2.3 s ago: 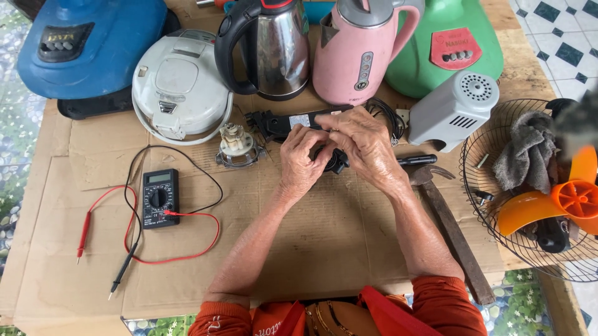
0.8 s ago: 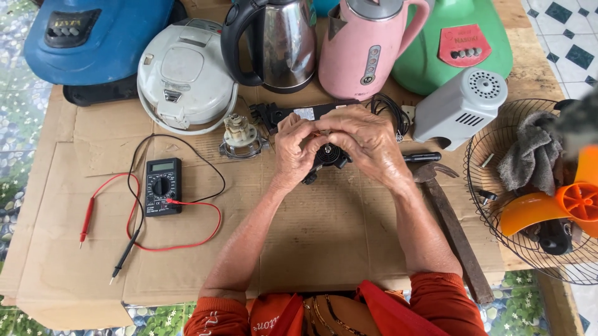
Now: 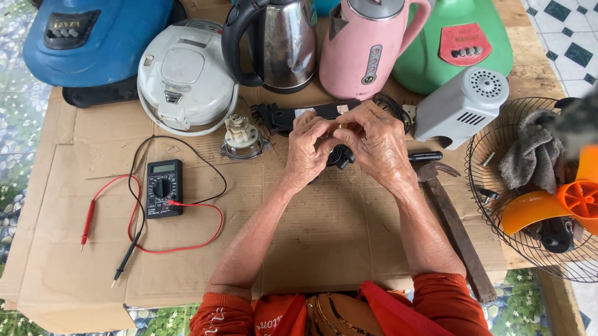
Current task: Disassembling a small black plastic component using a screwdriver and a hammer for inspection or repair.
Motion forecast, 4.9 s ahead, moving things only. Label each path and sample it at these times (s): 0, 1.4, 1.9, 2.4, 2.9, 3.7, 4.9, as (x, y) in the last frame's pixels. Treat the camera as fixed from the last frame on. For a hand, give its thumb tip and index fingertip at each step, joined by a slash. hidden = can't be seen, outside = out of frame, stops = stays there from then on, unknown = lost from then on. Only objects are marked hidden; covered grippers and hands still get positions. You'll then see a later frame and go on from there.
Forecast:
left hand: (342, 135)/(340, 128) (334, 138)/(339, 134) (342, 139)/(333, 137) (342, 139)/(333, 135) (347, 146)/(342, 127) (345, 140)/(335, 134) (342, 136)/(344, 126)
right hand: (333, 129)/(338, 118) (331, 134)/(343, 126) (328, 126)/(332, 129) (323, 134)/(332, 128) (330, 128)/(335, 124) (329, 127)/(340, 123) (333, 123)/(335, 121)

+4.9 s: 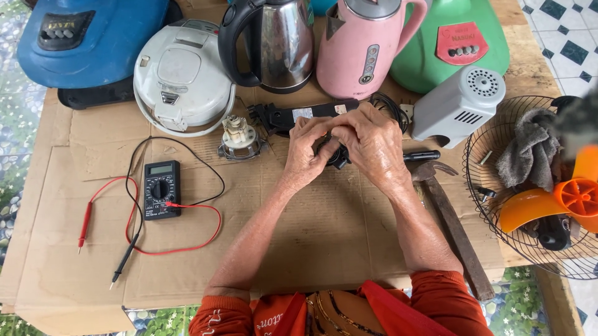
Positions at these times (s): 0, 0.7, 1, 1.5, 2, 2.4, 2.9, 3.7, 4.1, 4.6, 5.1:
left hand: (340, 137)/(342, 127) (347, 142)/(343, 123) (339, 140)/(332, 139) (342, 143)/(332, 131) (335, 139)/(330, 136) (339, 142)/(328, 131) (334, 143)/(321, 140) (332, 144)/(331, 141) (337, 146)/(336, 143) (343, 143)/(326, 143) (341, 145)/(328, 144)
right hand: (331, 125)/(334, 122) (331, 124)/(339, 122) (323, 127)/(344, 127) (328, 127)/(331, 120) (323, 132)/(328, 118) (326, 128)/(326, 125) (316, 132)/(321, 128) (320, 132)/(332, 128) (325, 137)/(320, 137) (326, 135)/(322, 132) (325, 133)/(326, 129)

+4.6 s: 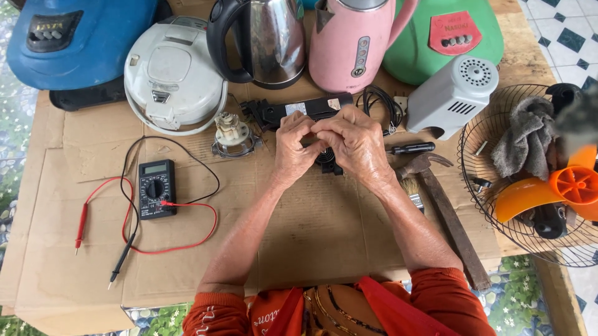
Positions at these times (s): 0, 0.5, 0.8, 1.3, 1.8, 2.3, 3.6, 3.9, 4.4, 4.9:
black plastic fan neck joint: (326, 160) (323, 158) (322, 157) (324, 157) (327, 160) (327, 160) (324, 159) (325, 158) (294, 162) (290, 167)
clear tester screwdriver: hidden hidden hidden hidden hidden hidden hidden (347, 142) (391, 134) (354, 144)
left hand: (336, 137)/(319, 137) (334, 139)/(321, 138) (334, 138)/(328, 133) (336, 142)/(326, 139) (328, 138)/(318, 141) (338, 141)/(326, 140) (309, 168)/(318, 138) (308, 163)/(314, 142) (289, 176)/(300, 170) (283, 184)/(295, 171)
right hand: (318, 129)/(314, 126) (318, 126)/(318, 122) (322, 126)/(323, 121) (322, 130)/(316, 121) (318, 132)/(314, 126) (325, 127)/(325, 122) (324, 137)/(321, 127) (358, 135)/(363, 123) (432, 121)/(427, 119) (379, 129)/(374, 129)

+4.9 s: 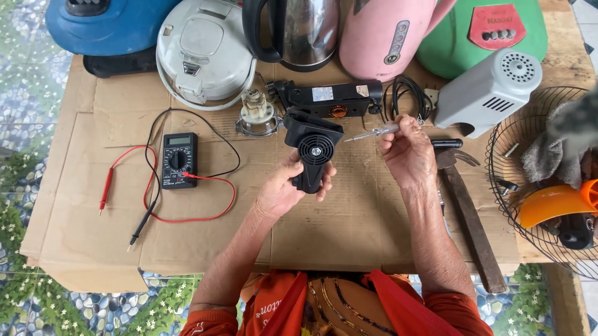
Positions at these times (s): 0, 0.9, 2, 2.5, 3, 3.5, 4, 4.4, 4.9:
black plastic fan neck joint: (312, 149) (309, 147) (305, 146) (315, 136) (313, 137) (312, 142) stops
clear tester screwdriver: (378, 132) (367, 137) (347, 155) (346, 160) stops
rusty claw hammer: (466, 209) (466, 209) (466, 209) (466, 209) (459, 198) (463, 191) (377, 164) (374, 153) (376, 146)
left hand: (304, 165)/(318, 153) (311, 164)/(310, 152) (292, 146)/(328, 136) (325, 151)/(320, 132) (327, 149)/(317, 132) (324, 155)/(312, 139) (325, 156)/(311, 139) stops
right hand: (405, 119)/(400, 119) (395, 125)/(390, 125) (359, 146)/(361, 139) (366, 150)/(367, 140) (451, 212)/(469, 195) (456, 202)/(480, 183) (368, 178)/(380, 150) (371, 172)/(376, 141) (373, 160)/(379, 128)

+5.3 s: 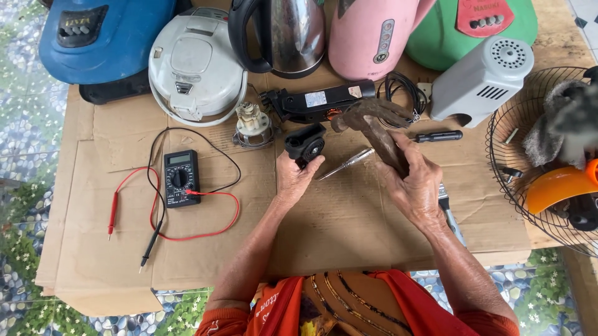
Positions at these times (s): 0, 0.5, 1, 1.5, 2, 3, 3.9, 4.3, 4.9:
black plastic fan neck joint: (306, 145) (301, 145) (309, 143) (306, 135) (308, 135) (305, 141) (298, 139) stops
rusty claw hammer: (387, 149) (383, 150) (405, 150) (403, 148) (385, 146) (408, 141) (399, 153) (408, 139) (392, 145)
left hand: (321, 157)/(308, 145) (316, 163)/(311, 155) (318, 168)/(309, 151) (320, 157)/(308, 144) (325, 158)/(312, 148) (313, 163)/(307, 153) (302, 156)/(307, 150) stops
right hand: (376, 162)/(390, 133) (373, 172)/(385, 143) (389, 161)/(396, 137) (389, 164)/(402, 140) (363, 153)/(381, 133) (386, 159)/(405, 131) (380, 170)/(388, 152) (391, 155)/(397, 144) (378, 163)/(385, 142)

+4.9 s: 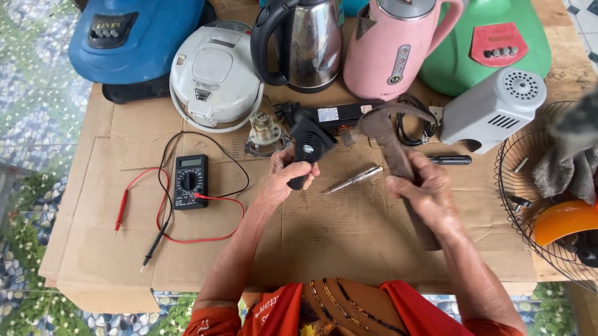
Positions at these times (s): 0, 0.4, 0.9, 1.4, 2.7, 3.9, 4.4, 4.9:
black plastic fan neck joint: (308, 147) (303, 145) (307, 144) (306, 144) (303, 145) (305, 154) (301, 141) (302, 127)
rusty claw hammer: (399, 163) (399, 163) (352, 169) (355, 166) (382, 164) (358, 205) (370, 199) (400, 146)
left hand: (310, 166)/(312, 161) (309, 166)/(308, 159) (318, 167)/(311, 160) (323, 168)/(313, 160) (312, 162)/(301, 156) (315, 178)/(299, 164) (312, 163)/(299, 151) (289, 130)/(306, 130)
right hand: (384, 180)/(393, 159) (382, 180)/(392, 162) (362, 176)/(361, 159) (365, 175)/(364, 160) (374, 176)/(392, 167) (376, 224)/(368, 182) (395, 224)/(379, 174) (389, 149)/(420, 139)

